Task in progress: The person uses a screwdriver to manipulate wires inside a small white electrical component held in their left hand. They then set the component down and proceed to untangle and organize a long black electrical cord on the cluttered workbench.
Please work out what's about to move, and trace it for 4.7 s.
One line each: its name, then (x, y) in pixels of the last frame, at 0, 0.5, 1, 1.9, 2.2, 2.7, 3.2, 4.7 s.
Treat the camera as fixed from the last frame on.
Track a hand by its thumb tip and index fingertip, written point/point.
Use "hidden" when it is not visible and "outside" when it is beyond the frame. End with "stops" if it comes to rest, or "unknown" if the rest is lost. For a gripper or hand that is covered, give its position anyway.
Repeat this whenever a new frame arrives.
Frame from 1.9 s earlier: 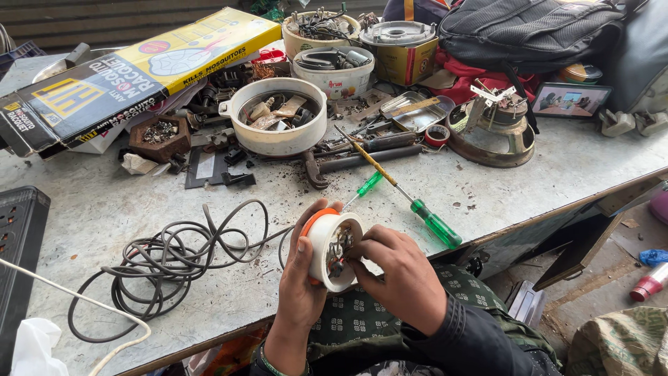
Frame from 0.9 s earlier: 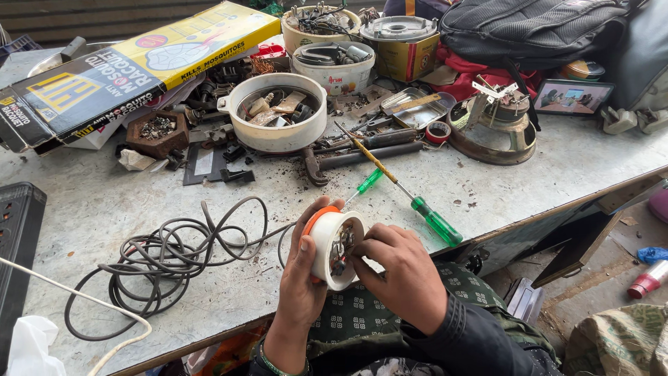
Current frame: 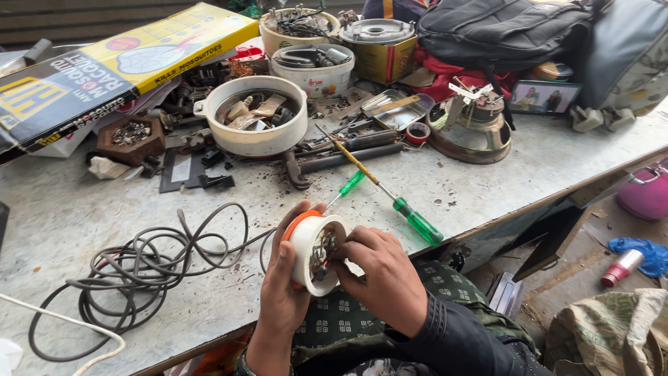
right hand: (337, 272)/(335, 254) (336, 273)/(338, 257) (337, 275)/(338, 258) (337, 274)/(338, 257) (335, 274)/(334, 257) (336, 272)/(336, 258) (336, 275)/(340, 262) (483, 117)/(487, 116)

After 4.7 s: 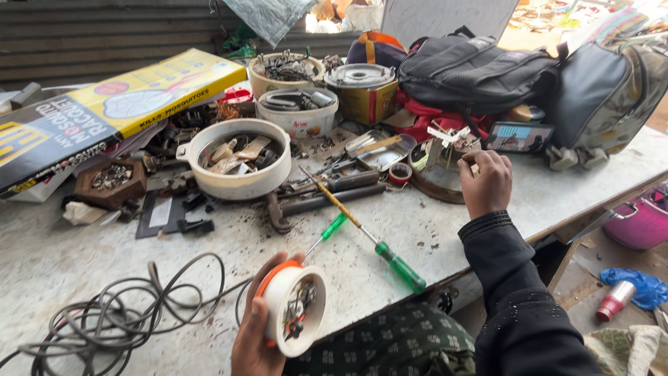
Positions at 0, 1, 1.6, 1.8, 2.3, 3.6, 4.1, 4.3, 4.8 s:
long black electrical cord: (120, 319) (120, 319) (120, 319) (120, 319) (120, 319) (120, 319) (118, 336) (114, 336) (117, 330)
left hand: (253, 298)/(280, 259) (255, 295)/(280, 260) (234, 292)/(273, 255) (234, 291)/(271, 253) (234, 297)/(281, 259) (258, 295)/(297, 262) (232, 295)/(270, 257) (237, 297)/(272, 256) (257, 298)/(278, 257)
right hand: (463, 162)/(466, 161) (401, 160)/(407, 157) (278, 222)/(270, 210) (300, 310)/(289, 291) (319, 340)/(311, 324) (313, 325)/(314, 316) (330, 346)/(328, 326) (367, 308)/(364, 292) (305, 323)/(316, 295)

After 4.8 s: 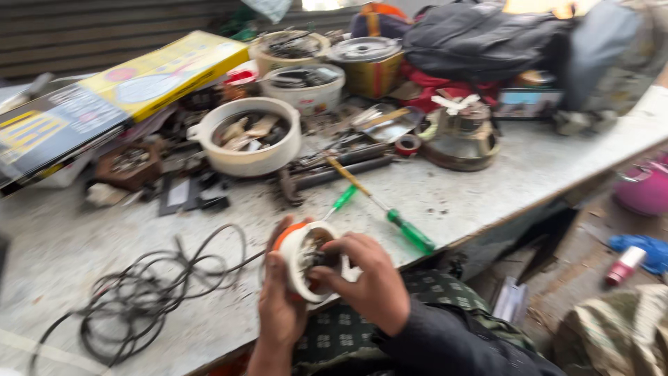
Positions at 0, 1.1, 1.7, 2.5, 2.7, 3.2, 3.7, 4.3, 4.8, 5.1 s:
white and orange round extension reel: (309, 260) (319, 265) (307, 265) (314, 271) (313, 270) (317, 271) (320, 276) (326, 276) stops
left hand: (269, 254)/(286, 218) (332, 279)/(293, 216) (311, 264)/(302, 246) (311, 258)/(313, 246) (312, 257)/(311, 247) (311, 256)/(310, 249) (311, 256)/(310, 253) (319, 259)/(320, 251) (346, 313)/(304, 227) (339, 328)/(300, 225)
right hand: (316, 276)/(324, 250) (342, 243)/(341, 234) (316, 265)/(321, 253) (321, 275)/(323, 261) (320, 271)/(324, 255) (327, 279)/(322, 267) (325, 285)/(324, 273) (342, 253)/(339, 245) (345, 250)/(341, 230) (354, 269)/(351, 247)

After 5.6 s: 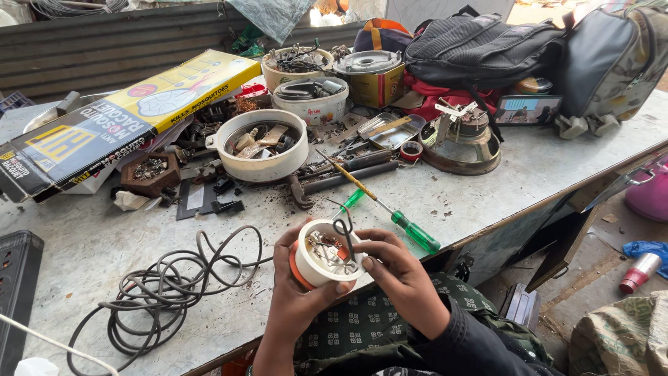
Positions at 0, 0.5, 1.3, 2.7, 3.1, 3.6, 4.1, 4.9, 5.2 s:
white and orange round extension reel: (327, 255) (338, 267) (332, 260) (324, 260) (325, 259) (318, 258) (317, 254) stops
left hand: (346, 285)/(300, 226) (354, 306)/(326, 238) (350, 294)/(312, 230) (333, 282)/(305, 226) (337, 290)/(302, 226) (325, 280)/(297, 224) (326, 277)/(297, 223) (323, 271)/(293, 222) (322, 268)/(291, 222)
right hand: (364, 264)/(353, 251) (369, 254)/(358, 247) (388, 281)/(375, 271) (401, 264)/(392, 260) (379, 282)/(371, 271) (391, 276)/(389, 270) (408, 264)/(388, 255) (432, 260)/(423, 278) (429, 275)/(418, 264)

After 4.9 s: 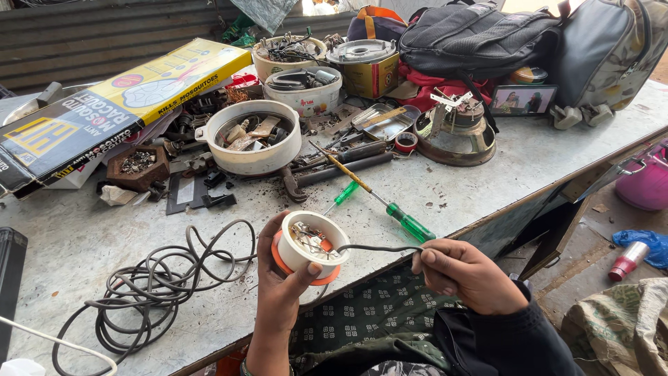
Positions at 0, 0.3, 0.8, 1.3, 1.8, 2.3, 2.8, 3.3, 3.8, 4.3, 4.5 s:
white and orange round extension reel: (310, 247) (308, 246) (276, 240) (291, 243) (270, 250) (260, 256) (290, 267) (297, 273) (274, 262) (196, 273) (153, 280)
long black electrical cord: (153, 285) (152, 287) (148, 290) (148, 290) (147, 300) (138, 300) (147, 296) (150, 288) (149, 296) (114, 308) (85, 330)
left hand: (319, 265)/(288, 216) (318, 263)/(286, 216) (250, 251)/(264, 215) (276, 259)/(267, 213) (266, 266)/(219, 227) (220, 269)/(229, 218) (270, 276)/(267, 223) (281, 285)/(272, 227) (225, 270)/(245, 220) (131, 298)/(144, 244) (102, 302)/(107, 247)
right hand: (429, 252)/(420, 271) (426, 268)/(415, 257) (371, 249)/(357, 238) (327, 260)/(345, 216) (333, 263)/(330, 251) (313, 284)/(305, 253) (314, 258)/(311, 242) (326, 262)/(322, 251) (321, 275)/(324, 224) (318, 284)/(310, 274) (325, 258)/(322, 248)

